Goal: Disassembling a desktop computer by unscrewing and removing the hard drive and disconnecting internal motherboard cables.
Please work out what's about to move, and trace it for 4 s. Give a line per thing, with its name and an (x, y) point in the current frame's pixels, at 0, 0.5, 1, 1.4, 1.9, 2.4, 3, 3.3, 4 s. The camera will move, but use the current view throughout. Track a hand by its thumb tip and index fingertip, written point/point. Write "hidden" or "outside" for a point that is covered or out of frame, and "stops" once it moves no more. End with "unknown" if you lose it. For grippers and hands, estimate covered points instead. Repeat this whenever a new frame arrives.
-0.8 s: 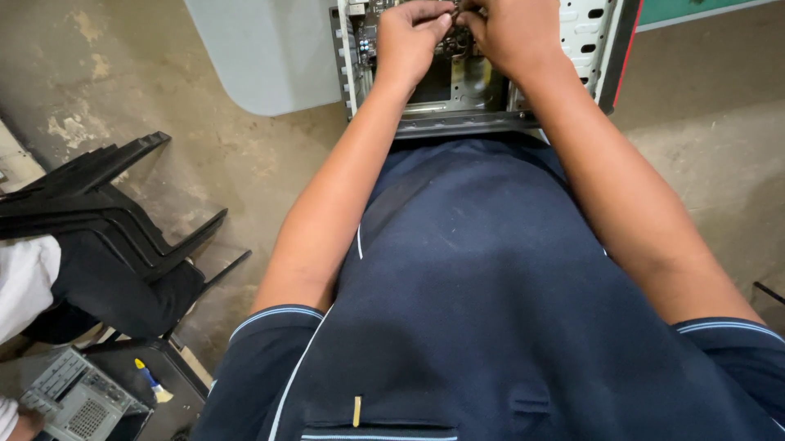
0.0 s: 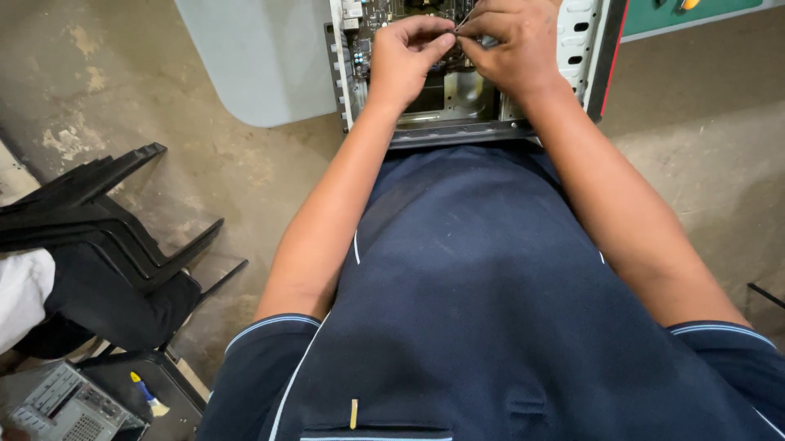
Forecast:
thin internal computer cable: (456, 31) (457, 31) (460, 31) (458, 32) (457, 27) (444, 22) (437, 27) (432, 26) (450, 49)
left hand: (454, 38)/(453, 24) (457, 39)/(456, 26) (460, 41)/(458, 26) (460, 39)/(459, 26) (453, 33)/(454, 25) (442, 20)/(442, 17) (430, 16)/(424, 25) (423, 24)/(420, 23) (424, 79)/(432, 71)
right hand: (462, 28)/(460, 37) (463, 38)/(461, 32) (465, 35)/(461, 33) (465, 35)/(460, 31) (459, 30)/(459, 23) (445, 24)/(459, 54) (434, 15)/(436, 26) (438, 21)/(446, 41) (473, 57)/(483, 54)

